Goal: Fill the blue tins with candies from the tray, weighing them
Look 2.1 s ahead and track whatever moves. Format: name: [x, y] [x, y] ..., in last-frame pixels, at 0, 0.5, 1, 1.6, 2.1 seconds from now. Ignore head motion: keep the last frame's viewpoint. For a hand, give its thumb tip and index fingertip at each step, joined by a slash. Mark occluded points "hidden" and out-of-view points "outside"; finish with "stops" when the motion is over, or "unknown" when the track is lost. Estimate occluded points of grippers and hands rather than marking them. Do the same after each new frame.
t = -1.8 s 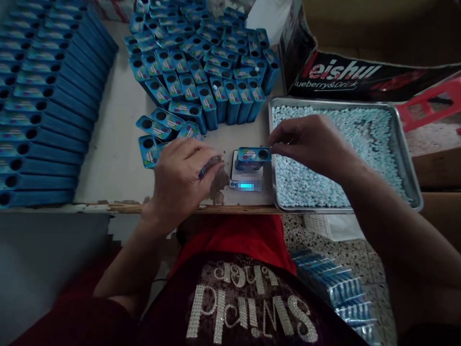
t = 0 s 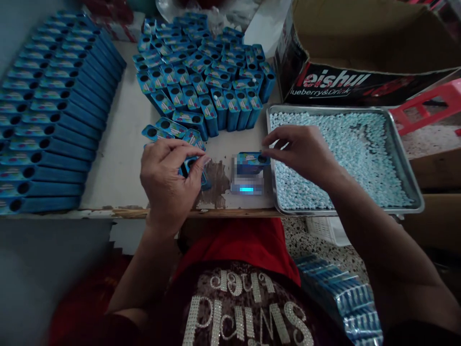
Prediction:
left hand: [204, 152]/[205, 156] [203, 157]/[201, 158] [216, 168]/[216, 165] [218, 171]/[220, 166] [216, 169]/[218, 162]
right hand: [268, 150]/[265, 148] [291, 180]/[287, 174] [300, 177]/[294, 175] [301, 175]/[294, 172] [299, 173]/[295, 172]

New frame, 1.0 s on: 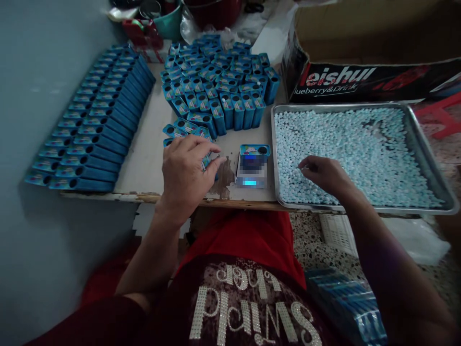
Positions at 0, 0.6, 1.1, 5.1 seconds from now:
blue candy tin: [254, 153] [254, 153] [254, 153] outside
left hand: [219, 156]/[219, 153] [221, 160]/[223, 155] [220, 158]/[221, 152] outside

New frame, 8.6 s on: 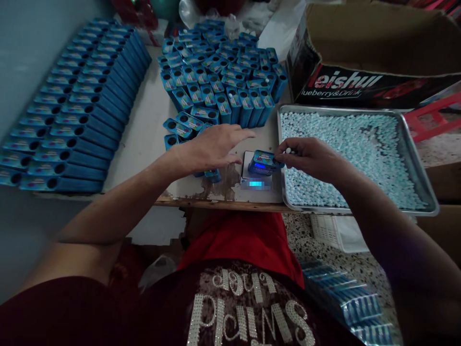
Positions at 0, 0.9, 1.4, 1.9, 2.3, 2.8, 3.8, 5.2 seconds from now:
blue candy tin: [265, 161] [301, 130] [303, 137] [264, 145] [262, 158] [262, 158] [262, 158] [264, 151]
handful of pale candies: hidden hidden [296, 150] [305, 153] [314, 155] [300, 153] [305, 156] [305, 151]
left hand: [238, 157]/[255, 136] [294, 134]/[307, 139] [291, 134]/[305, 137] [262, 151]/[255, 136] [247, 162]/[253, 133] [208, 148]/[219, 129] [238, 156]/[252, 134] [261, 157]/[256, 141]
right hand: [273, 158]/[277, 161] [313, 132]/[307, 139] [307, 136]/[302, 139] unknown

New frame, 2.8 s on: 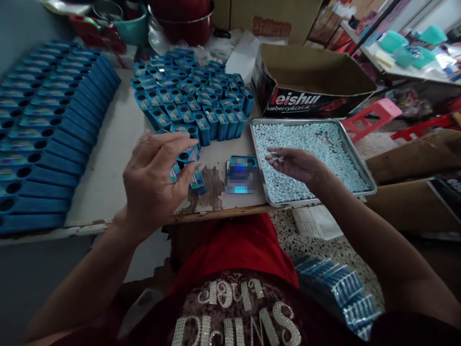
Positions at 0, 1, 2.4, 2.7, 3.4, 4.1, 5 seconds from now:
blue candy tin: [243, 164] [243, 164] [244, 159] [244, 167] [245, 166] [245, 166] [280, 149]
handful of pale candies: [274, 158] [278, 159] [277, 156] [278, 157] [279, 159] [284, 156] hidden
left hand: [196, 161]/[204, 143] [222, 166]/[231, 145] [242, 164]/[235, 151] [241, 176]/[238, 157] [212, 171]/[212, 145] [232, 175]/[229, 150] [282, 156]/[286, 161]
right hand: [273, 156]/[270, 149] [269, 151]/[270, 152] [274, 146]/[275, 147] unknown

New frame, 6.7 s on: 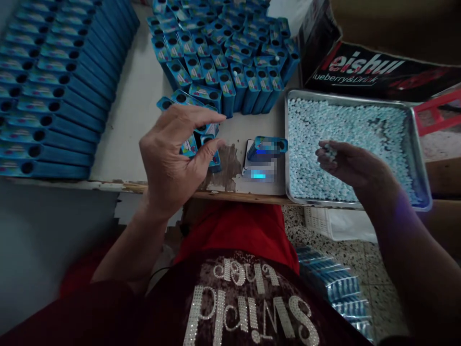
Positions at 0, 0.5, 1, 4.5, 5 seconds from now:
blue candy tin: [269, 147] [269, 147] [269, 147] outside outside
left hand: [226, 137]/[229, 118] [261, 150]/[264, 118] [255, 158]/[260, 130] outside unknown

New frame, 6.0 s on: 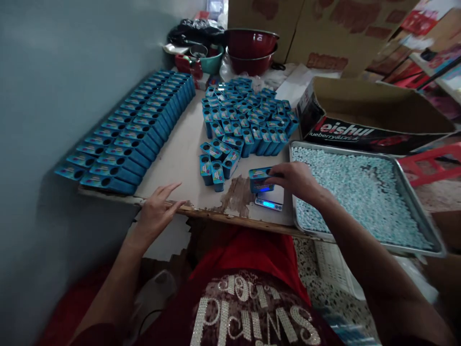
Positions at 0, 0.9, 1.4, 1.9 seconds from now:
blue candy tin: [261, 179] [277, 182] stops
left hand: [182, 198]/[182, 184] [231, 213]/[240, 208] [256, 196]/[253, 178] [262, 194]/[253, 171]
right hand: [265, 180]/[270, 180] [305, 197]/[305, 193] [337, 177]/[335, 179] [340, 183]/[339, 179]

